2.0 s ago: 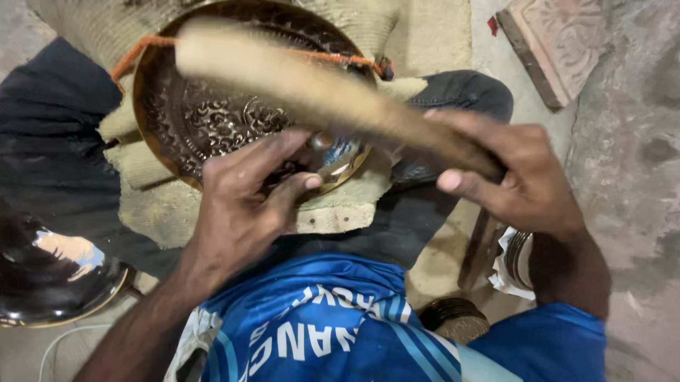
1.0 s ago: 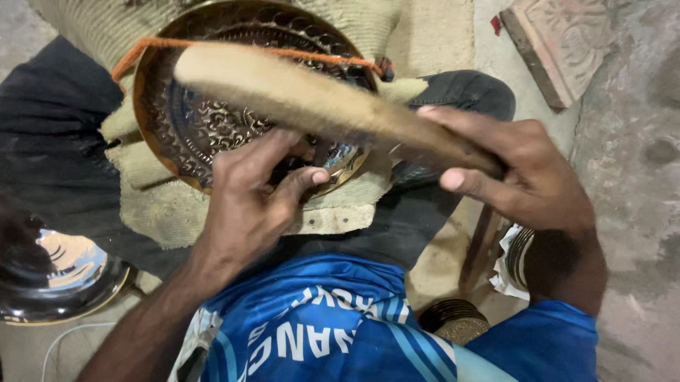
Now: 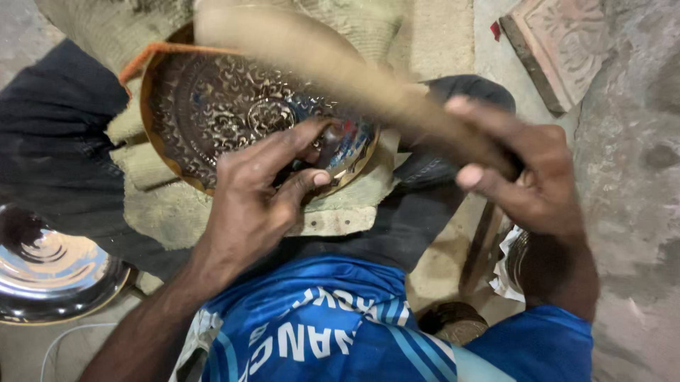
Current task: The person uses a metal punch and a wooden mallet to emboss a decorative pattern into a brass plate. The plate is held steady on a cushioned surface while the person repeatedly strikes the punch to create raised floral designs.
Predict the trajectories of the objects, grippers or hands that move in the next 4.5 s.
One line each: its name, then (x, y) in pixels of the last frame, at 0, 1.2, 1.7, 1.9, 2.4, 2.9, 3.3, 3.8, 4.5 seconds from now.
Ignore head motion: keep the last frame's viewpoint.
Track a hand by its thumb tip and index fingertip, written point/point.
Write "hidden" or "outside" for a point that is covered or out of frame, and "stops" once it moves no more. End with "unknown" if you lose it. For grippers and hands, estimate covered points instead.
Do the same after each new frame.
wooden mallet: (359, 85) (494, 57) (446, 58) (407, 66) (376, 78) (358, 87) (342, 112) (487, 54) (438, 102)
metal punch: (328, 144) (331, 143) (329, 140) (328, 140) (329, 141) (333, 142) (327, 153) (232, 114) (321, 158)
embossed brass plate: (262, 106) (262, 106) (262, 106) (262, 106) (262, 106) (262, 106) (262, 106) (279, 105) (265, 110)
left hand: (325, 170)/(331, 124) (329, 175)/(330, 125) (331, 174)/(321, 120) (329, 170)/(319, 119) (329, 172)/(325, 124) (331, 172)/(328, 136) (331, 172)/(333, 134) (241, 133)/(228, 80) (295, 183)/(324, 139)
right hand: (459, 177)/(459, 108) (495, 154)/(522, 74) (463, 151)/(470, 69) (473, 155)/(482, 73) (477, 173)/(468, 109) (460, 170)/(451, 102) (446, 192)/(435, 120) (381, 139)/(407, 115) (424, 198)/(429, 155)

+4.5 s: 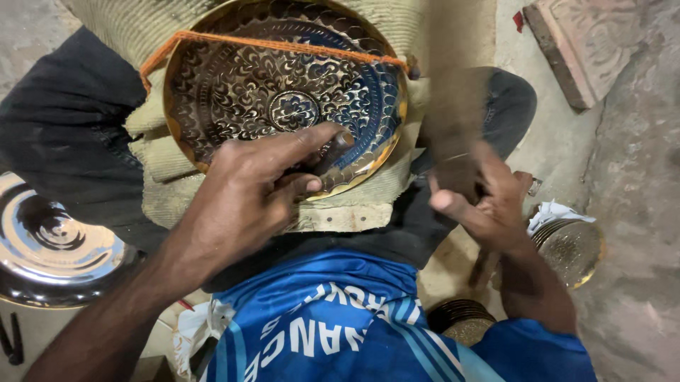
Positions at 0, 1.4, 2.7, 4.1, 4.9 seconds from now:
wooden mallet: (455, 95) (355, 121) (350, 100) (355, 126) (367, 106)
metal punch: (334, 152) (315, 156) (320, 151) stops
left hand: (307, 176)/(337, 132) (309, 181)/(314, 133) (310, 176)/(314, 126) (312, 182)/(320, 128) (314, 181)/(327, 132)
right hand: (437, 194)/(443, 150) (430, 204)/(426, 158) (444, 186)/(439, 137) (443, 204)/(433, 151) (454, 194)/(453, 139)

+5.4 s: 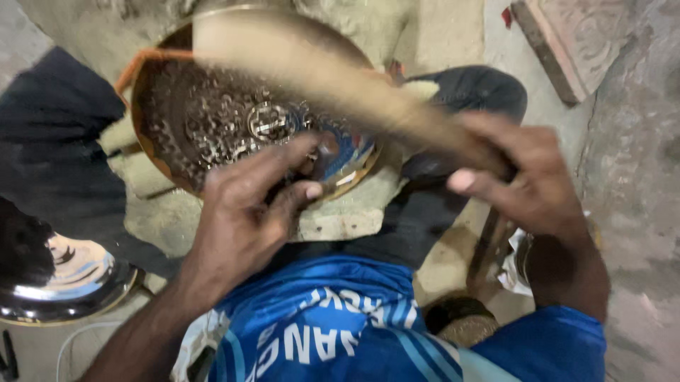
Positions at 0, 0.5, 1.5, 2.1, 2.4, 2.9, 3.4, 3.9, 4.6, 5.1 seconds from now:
wooden mallet: (356, 93) (355, 104) (412, 94) (432, 73) (362, 108) (359, 95) (383, 74) (447, 65) (546, 53) (377, 66)
metal punch: (323, 155) (323, 152) (327, 150) (332, 155) (329, 154) (330, 149) (331, 146) (333, 147) (343, 146) (333, 142)
left hand: (315, 185)/(316, 134) (315, 175)/(318, 126) (318, 180)/(323, 132) (326, 185)/(331, 134) (332, 180)/(324, 136) (330, 172)/(328, 123) (331, 177)/(328, 125) (326, 177)/(327, 128) (333, 179)/(341, 130) (336, 169)/(330, 116)
right hand: (442, 185)/(445, 124) (453, 186)/(446, 126) (467, 188)/(458, 130) (480, 171)/(487, 110) (468, 185)/(457, 124) (461, 179)/(449, 111) (483, 163)/(478, 101) (477, 167)/(472, 102) (508, 143)/(507, 78) (475, 160)/(467, 92)

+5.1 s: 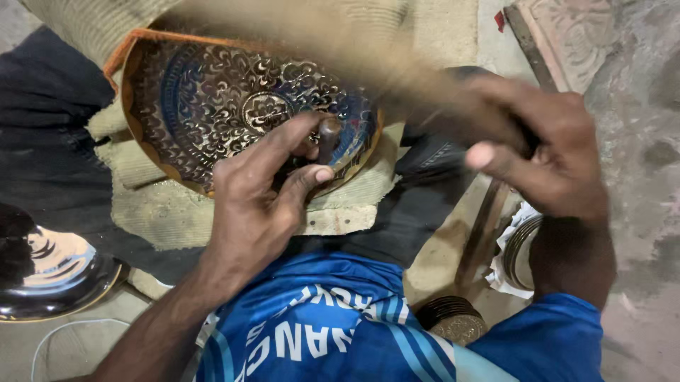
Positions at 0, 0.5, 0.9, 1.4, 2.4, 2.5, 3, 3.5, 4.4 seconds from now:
wooden mallet: (372, 64) (450, 58) (365, 70) (421, 55) (403, 45) (397, 51) (378, 70) (426, 89) (380, 77)
metal punch: (327, 139) (330, 138) (330, 140) (330, 138) (262, 148) (256, 132) (326, 154) (320, 154) (311, 146)
left hand: (329, 166)/(325, 112) (328, 167)/(325, 119) (329, 168)/(328, 117) (326, 169)/(326, 118) (289, 173)/(261, 113) (281, 138)/(265, 85) (317, 182)/(333, 134) (304, 180)/(318, 139) (302, 178)/(303, 123)
right hand: (467, 160)/(460, 93) (467, 154)/(467, 91) (479, 162)/(478, 105) (485, 155)/(482, 102) (393, 126)/(438, 84) (384, 131)/(426, 96) (419, 179)/(449, 125) (455, 170)/(472, 99) (444, 173)/(449, 115)

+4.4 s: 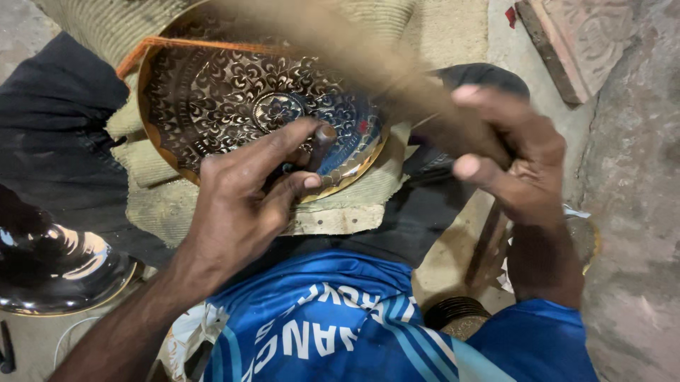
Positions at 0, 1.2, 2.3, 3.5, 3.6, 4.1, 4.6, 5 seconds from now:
wooden mallet: (388, 76) (339, 121) (434, 78) (413, 72) (343, 113) (359, 98) (352, 80) (346, 104)
metal punch: (320, 146) (320, 160) (327, 143) (335, 145) (327, 156) (330, 149) (331, 140) (328, 148)
left hand: (311, 178)/(312, 123) (308, 170)/(325, 141) (320, 170)/(322, 118) (316, 177)/(324, 134) (320, 163)/(327, 133) (335, 176)/(331, 124) (335, 170)/(326, 118) (334, 168)/(327, 122)
right hand: (453, 172)/(459, 114) (441, 206)/(439, 145) (470, 165)/(482, 87) (483, 162)/(503, 91) (457, 193)/(454, 134) (464, 170)/(464, 105) (469, 163)/(470, 100) (457, 160)/(459, 96)

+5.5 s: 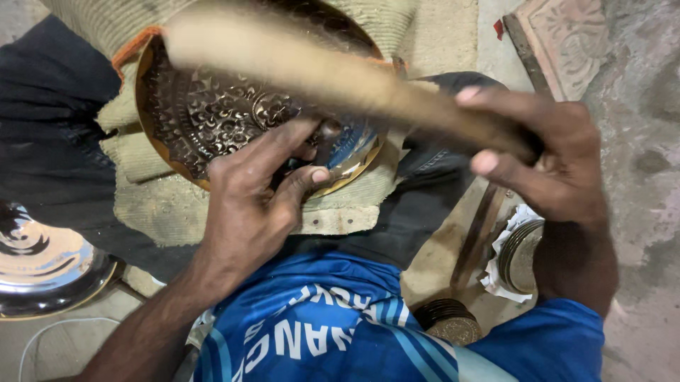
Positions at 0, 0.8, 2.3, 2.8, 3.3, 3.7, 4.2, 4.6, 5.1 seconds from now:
wooden mallet: (351, 85) (509, 62) (361, 79) (336, 105) (345, 82) (492, 59) (362, 62) (360, 76) (328, 122)
metal punch: (326, 141) (338, 141) (323, 136) (323, 149) (332, 141) (264, 151) (260, 108) (324, 149) (303, 161)
embossed brass plate: (263, 102) (263, 102) (263, 102) (263, 102) (263, 102) (263, 102) (282, 99) (271, 99) (271, 99)
left hand: (326, 167)/(328, 123) (325, 175)/(332, 124) (324, 170)/(318, 117) (325, 166)/(325, 138) (324, 169)/(324, 126) (285, 173)/(260, 125) (264, 132)/(255, 76) (313, 185)/(323, 129) (295, 176)/(310, 137)
right hand: (469, 165)/(467, 104) (506, 145)/(556, 66) (467, 185)/(468, 121) (450, 179)/(446, 114) (457, 169)/(462, 104) (415, 157)/(455, 109) (377, 156)/(403, 130) (402, 183)/(428, 126) (414, 208)/(417, 156)

